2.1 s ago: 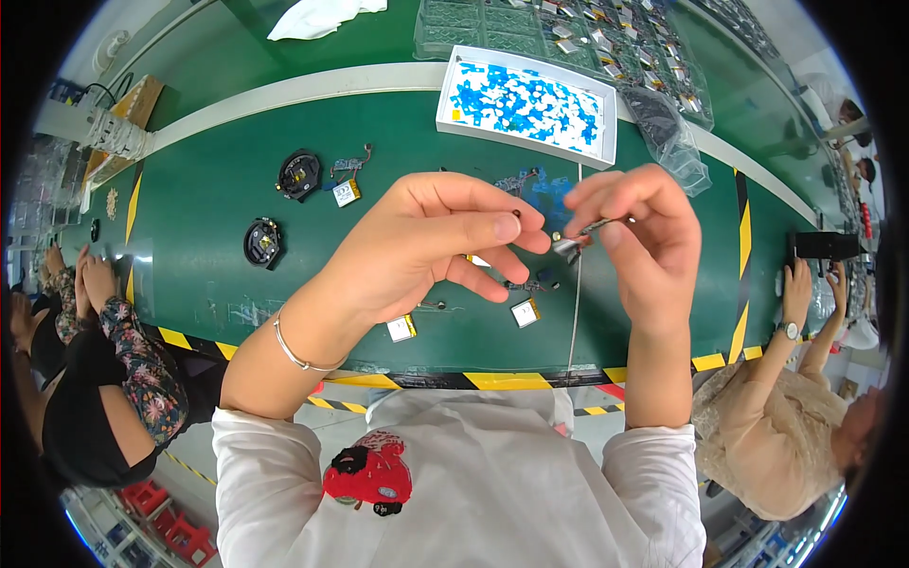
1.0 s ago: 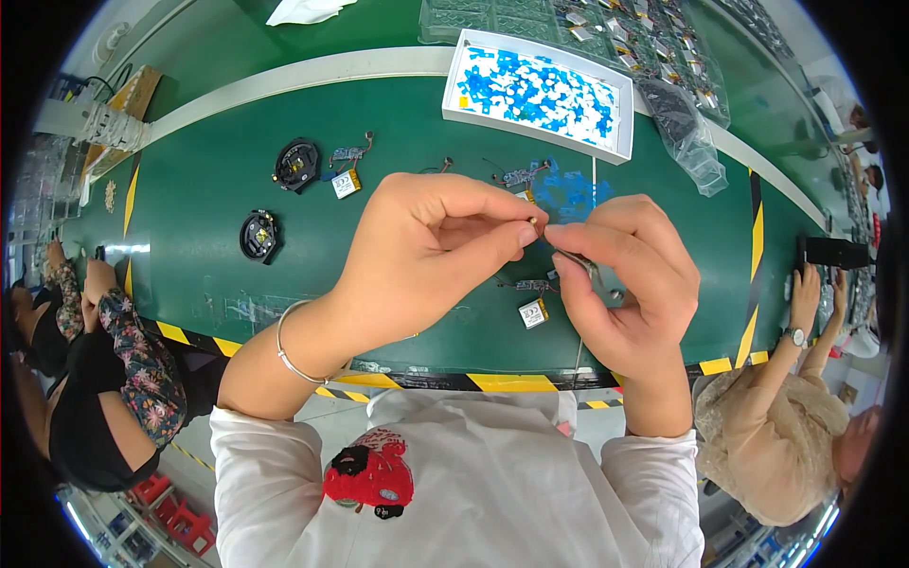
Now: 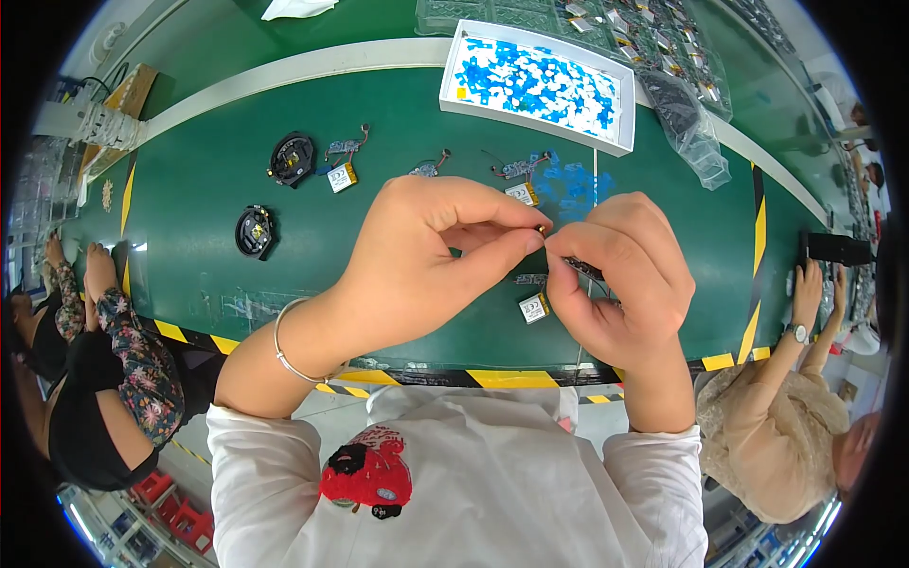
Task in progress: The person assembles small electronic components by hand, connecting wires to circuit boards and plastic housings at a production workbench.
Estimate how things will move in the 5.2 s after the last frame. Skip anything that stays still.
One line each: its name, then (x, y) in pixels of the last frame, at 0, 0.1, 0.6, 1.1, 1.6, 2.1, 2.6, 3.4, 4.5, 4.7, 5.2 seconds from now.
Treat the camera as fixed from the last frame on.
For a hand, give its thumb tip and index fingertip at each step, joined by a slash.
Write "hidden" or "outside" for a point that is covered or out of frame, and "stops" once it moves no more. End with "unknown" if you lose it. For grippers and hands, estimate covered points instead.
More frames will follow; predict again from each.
blue circuit board with wired battery: (579, 267) (578, 267) (576, 269) (582, 272) (575, 236) (541, 222) (547, 199) (568, 228) (577, 236) (563, 241) (563, 247)
round black watch housing: (291, 158) (291, 158) (291, 158) (291, 158) (291, 158) (291, 158) (327, 157) (507, 214) (513, 235) (501, 234) (499, 243)
left hand: (517, 243)/(538, 224) (515, 242)/(535, 223) (522, 239)/(538, 225) (521, 213)/(527, 213) (510, 181)/(519, 216) (480, 178)/(481, 164) (316, 153)/(293, 142) (523, 215)/(542, 168) (522, 215)/(541, 202) (517, 215)/(535, 205) (507, 228)/(530, 210)
right hand: (560, 253)/(563, 235) (557, 254)/(560, 236) (561, 247)/(562, 239) (556, 249)/(557, 237) (561, 232)/(565, 216) (556, 220)/(552, 199) (576, 225)/(578, 201) (571, 232)/(587, 212) (578, 232)/(586, 203) (567, 237)/(571, 203) (557, 260)/(563, 213)

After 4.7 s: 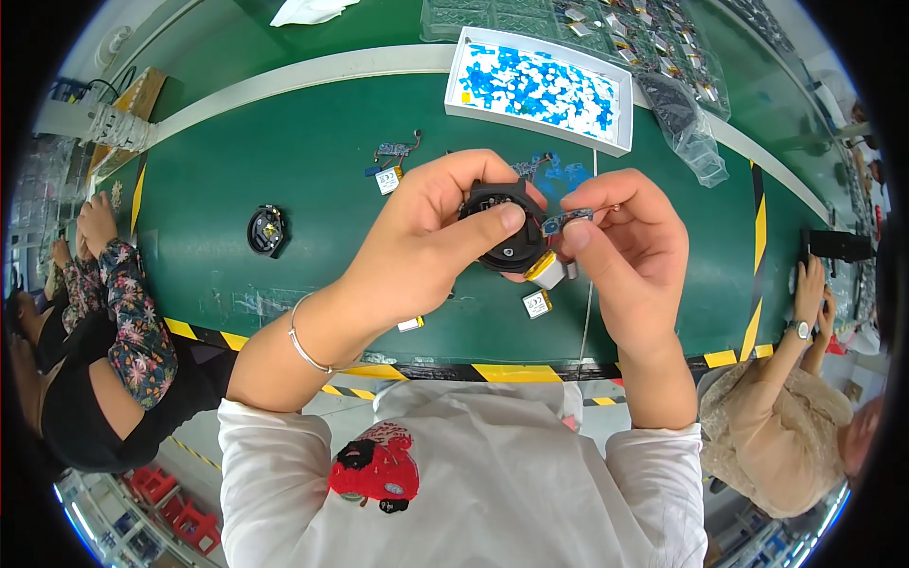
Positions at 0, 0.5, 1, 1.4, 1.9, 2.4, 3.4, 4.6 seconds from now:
blue circuit board with wired battery: (562, 234) (562, 240) (562, 248) (565, 226) (513, 190) (502, 178) (474, 143) (564, 176)
round black watch housing: (503, 227) (499, 235) (502, 245) (506, 232) (493, 267) (501, 250) (458, 212) (528, 227)
left hand: (519, 210)/(535, 201) (509, 222)/(530, 206) (505, 237)/(515, 223) (511, 219)/(521, 204) (536, 209)/(525, 242) (525, 211)/(531, 196) (493, 160)/(499, 170) (531, 235)/(552, 184)
right hand: (566, 231)/(570, 198) (557, 253)/(561, 208) (558, 255)/(562, 215) (568, 252)/(568, 218) (558, 231)/(570, 236) (563, 237)/(562, 225) (587, 212)/(575, 204) (562, 213)/(564, 202)

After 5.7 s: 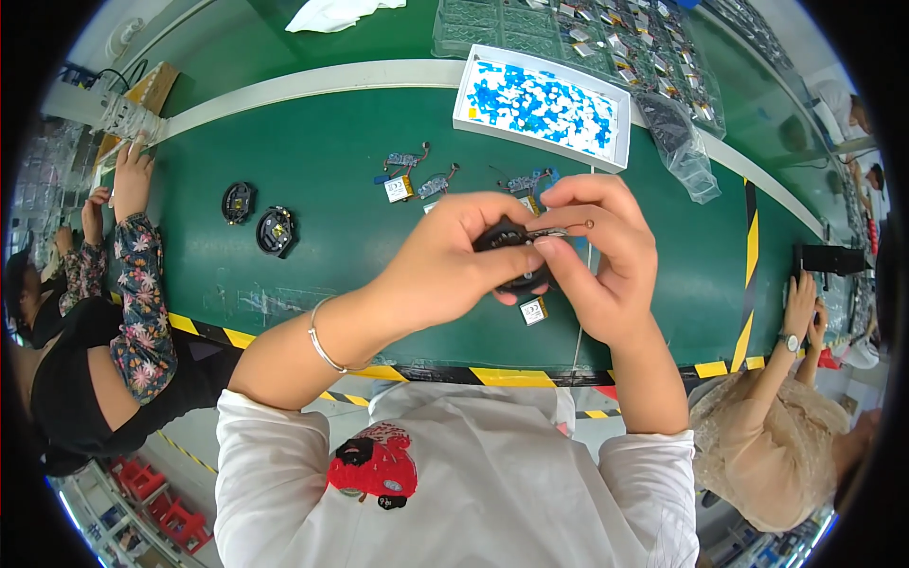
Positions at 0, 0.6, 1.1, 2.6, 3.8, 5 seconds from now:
blue circuit board with wired battery: (548, 231) (552, 205) (552, 208) hidden hidden hidden
round black watch housing: (511, 257) (517, 262) (523, 263) (744, 275) hidden hidden
round black watch housing: (277, 231) (277, 231) (277, 231) (277, 231) (532, 224) (523, 241)
blue circuit board with wired battery: (402, 172) (402, 172) (402, 172) (586, 215) (588, 233) (587, 221)
left hand: (538, 254)/(542, 247) (532, 242)/(554, 238) (550, 247)/(557, 246) (311, 224)/(331, 189) (531, 227)/(556, 208) (538, 224)/(549, 226)
right hand: (544, 241)/(545, 223) (544, 218)/(546, 224) (545, 221)/(548, 223) (589, 214)/(593, 200) (571, 244)/(577, 226) (563, 230)/(564, 212)

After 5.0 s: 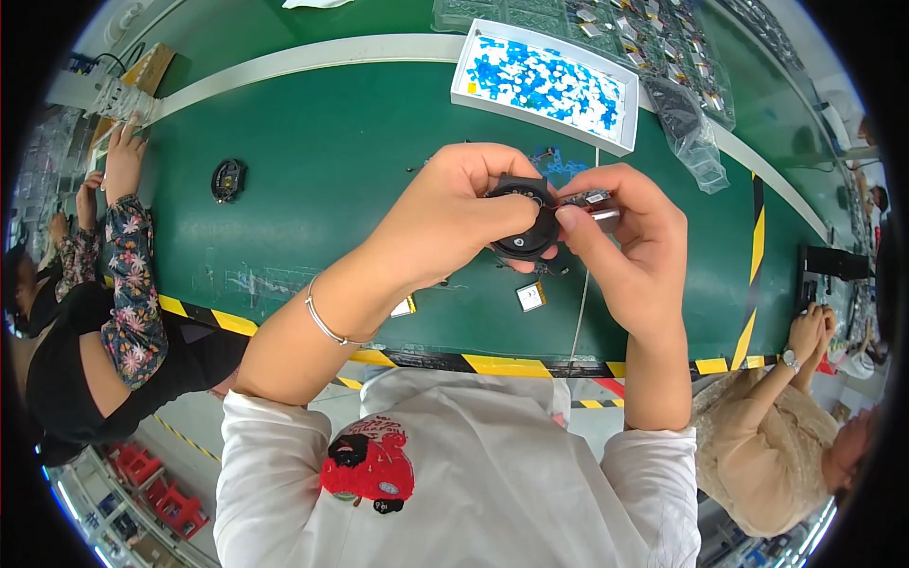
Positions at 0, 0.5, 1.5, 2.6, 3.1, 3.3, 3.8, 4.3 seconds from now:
round black watch housing: (521, 220) (523, 231) (517, 235) (517, 224) (546, 203) (543, 200) (554, 212) (543, 218)
blue circuit board with wired battery: (591, 203) (582, 203) (525, 163) (534, 150) (564, 146) (563, 140) (578, 160) (554, 154)
left hand: (539, 204)/(550, 206) (547, 204)/(550, 206) (547, 191)/(552, 189) (539, 182)/(552, 178) (532, 200)/(564, 169) (537, 195)/(563, 158) (550, 235)/(574, 172) (522, 197)/(563, 179)
right hand: (565, 212)/(567, 192) (594, 205)/(583, 183) (572, 222)/(575, 211) (574, 196)/(577, 178) (570, 197)/(576, 187) (574, 192)/(578, 183) (571, 206)/(587, 193) (566, 220)/(589, 210)

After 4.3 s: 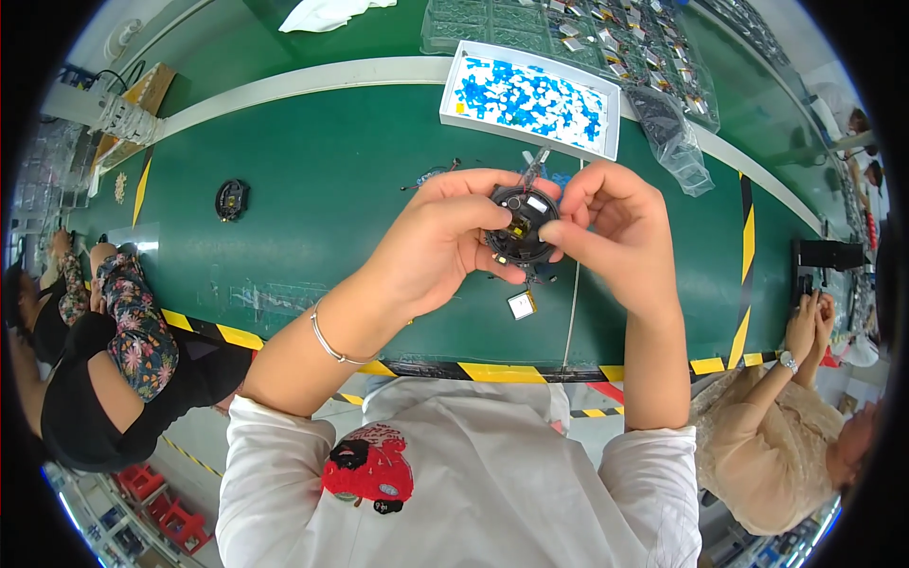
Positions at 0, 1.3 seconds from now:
round black watch housing: (521, 226) (756, 200)
left hand: (506, 208)/(546, 190) (432, 189)/(440, 170)
right hand: (550, 229)/(571, 218) (759, 208)/(764, 202)

